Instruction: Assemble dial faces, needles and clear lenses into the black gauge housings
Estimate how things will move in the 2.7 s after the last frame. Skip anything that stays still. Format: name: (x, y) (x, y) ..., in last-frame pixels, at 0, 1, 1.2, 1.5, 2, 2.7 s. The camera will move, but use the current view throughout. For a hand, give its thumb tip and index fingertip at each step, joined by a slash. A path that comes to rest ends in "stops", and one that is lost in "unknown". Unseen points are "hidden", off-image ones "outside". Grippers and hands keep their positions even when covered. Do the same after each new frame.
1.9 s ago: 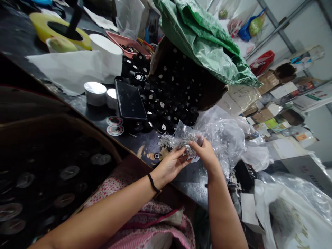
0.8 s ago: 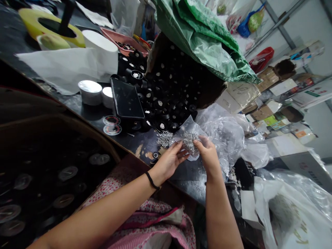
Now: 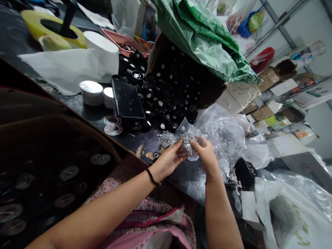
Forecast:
small clear bag of needles: (187, 140) (191, 143) (196, 144) (194, 142) (183, 134) (182, 124)
left hand: (181, 140)/(184, 139) (187, 145)/(188, 143) (193, 148)/(192, 141) (197, 152)/(192, 140) (184, 134)/(184, 130) (182, 114)/(185, 115)
right hand: (190, 140)/(192, 137) (194, 147)/(195, 144) (198, 150)/(194, 145) (195, 149)/(188, 144) (186, 137)/(187, 135) (186, 125)/(182, 123)

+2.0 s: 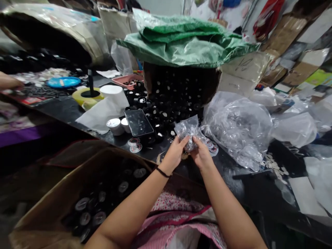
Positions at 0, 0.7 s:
small clear bag of needles: (188, 133) (181, 125)
left hand: (188, 133)/(188, 129) (176, 116)/(180, 117)
right hand: (191, 136)/(192, 133) (185, 125)/(182, 124)

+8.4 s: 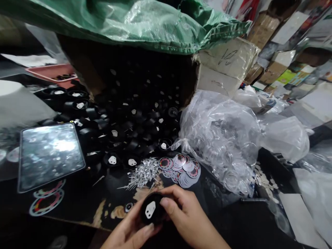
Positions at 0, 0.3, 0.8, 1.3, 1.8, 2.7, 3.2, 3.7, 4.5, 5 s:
black gauge housing: (154, 209) (151, 206) (147, 201) (157, 184) (161, 183) (160, 195) (159, 201) (160, 202) (131, 201) (141, 199)
ring-shaped printed dial face: hidden hidden hidden (179, 172) (186, 171) (162, 197) (161, 204) (163, 205) (130, 203) (141, 200)
right hand: (163, 192)/(157, 192) (169, 175)/(165, 163) (174, 172)/(172, 163) (180, 178)/(177, 162) (189, 166)/(186, 168) (165, 189)/(168, 191) (162, 195)/(171, 198) (163, 197)/(172, 198) (151, 190)/(155, 192) (160, 199)/(162, 201)

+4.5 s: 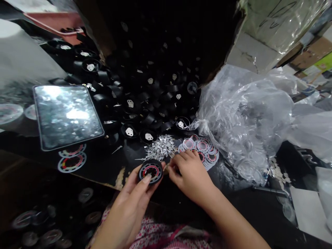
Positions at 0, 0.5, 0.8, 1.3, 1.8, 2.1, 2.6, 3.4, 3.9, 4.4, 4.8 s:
black gauge housing: (151, 172) (161, 172) (164, 171) (179, 171) (181, 172) (174, 174) (78, 168) (61, 181) (160, 176) (195, 177) (194, 177)
ring-shaped printed dial face: (150, 174) (161, 172) (163, 173) (179, 173) (182, 174) (148, 173) (78, 169) (61, 181) (160, 177) (195, 176) (194, 177)
silver gauge needle: hidden (176, 174) (179, 174) (181, 174) (181, 177) (176, 181) hidden hidden hidden (195, 175) (193, 176)
black smartphone: (68, 116) (68, 116) (68, 116) (68, 116) (68, 116) (68, 116) (56, 104) outside hidden hidden hidden
thin metal pressing tool: (268, 190) (268, 190) (268, 190) (268, 190) (268, 190) hidden hidden hidden (273, 189) (240, 186) (207, 177)
left hand: (150, 169)/(152, 162) (160, 168)/(163, 162) (163, 169)/(165, 163) (180, 172)/(179, 160) (184, 175)/(183, 166) (175, 180)/(179, 168) (69, 165)/(80, 154) (53, 177)/(69, 164) (168, 173)/(167, 168) (190, 173)/(195, 175) (193, 174)/(197, 171)
right hand: (167, 165)/(171, 167) (178, 174)/(179, 176) (180, 176)/(182, 177) (187, 174)/(185, 180) (188, 176)/(187, 183) (183, 178)/(184, 191) (78, 133)/(94, 109) (3, 133)/(33, 93) (302, 196)/(293, 187) (256, 181)/(258, 184) (211, 172)/(206, 182)

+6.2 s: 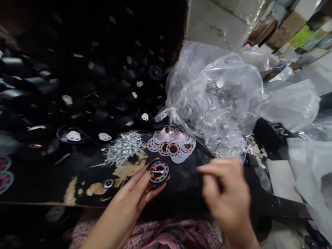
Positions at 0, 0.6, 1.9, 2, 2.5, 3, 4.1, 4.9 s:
black gauge housing: (159, 173) (149, 169) (148, 166) (150, 166) (146, 179) hidden hidden hidden
black gauge housing: (105, 137) (105, 137) (105, 137) (105, 137) (105, 137) (105, 137) (135, 189) (141, 172)
ring-shaped printed dial face: (159, 172) (151, 171) (148, 166) (150, 166) hidden hidden hidden hidden
ring-shaped printed dial face: hidden hidden hidden hidden hidden hidden (171, 149) (143, 172)
silver gauge needle: (158, 172) hidden (148, 166) (150, 164) hidden hidden hidden hidden
clear round lens: hidden hidden (186, 122) (161, 153) (149, 180) hidden hidden hidden
thin metal pressing tool: (220, 166) (227, 167) stops
left hand: (149, 171)/(156, 166) (145, 171)/(149, 164) (138, 164)/(148, 157) (137, 162)/(149, 157) (155, 177)/(158, 161) (50, 222)/(39, 193) (133, 188)/(136, 174) (131, 171)/(139, 160)
right hand: (201, 172)/(196, 168) (154, 169)/(154, 172) (187, 126)/(190, 123) (165, 148)/(163, 141) (154, 152)/(152, 172) (120, 180)/(122, 189) (164, 157)/(165, 146) (146, 167)/(141, 163)

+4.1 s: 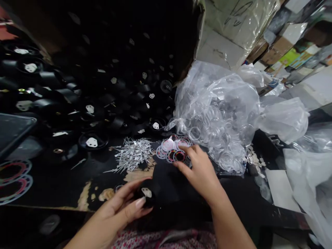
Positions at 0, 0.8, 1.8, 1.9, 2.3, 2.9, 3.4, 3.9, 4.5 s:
black gauge housing: (147, 194) (154, 177) (131, 195) (111, 193) (104, 188) (123, 179) (125, 177) (150, 177) (144, 185)
ring-shaped printed dial face: (179, 156) (157, 177) (131, 198) (109, 195) (100, 189) (119, 181) (123, 179) (150, 179) hidden
silver gauge needle: hidden hidden hidden hidden (136, 173) (143, 176) (150, 180) (150, 181) (146, 192)
left hand: (146, 192)/(147, 179) (147, 176)/(152, 165) (134, 194)/(136, 180) (112, 191)/(115, 181) (105, 184)/(109, 175) (119, 181)/(126, 176) (128, 177)/(127, 163) (150, 180)/(149, 168) (146, 192)/(145, 181)
right hand: (173, 163)/(173, 153) (160, 172)/(156, 169) (145, 185)/(143, 183) (140, 174)/(140, 175) (141, 171)/(143, 173) (142, 176)/(140, 177) (155, 180)/(155, 187) (156, 179)/(155, 185) (153, 188)/(154, 197)

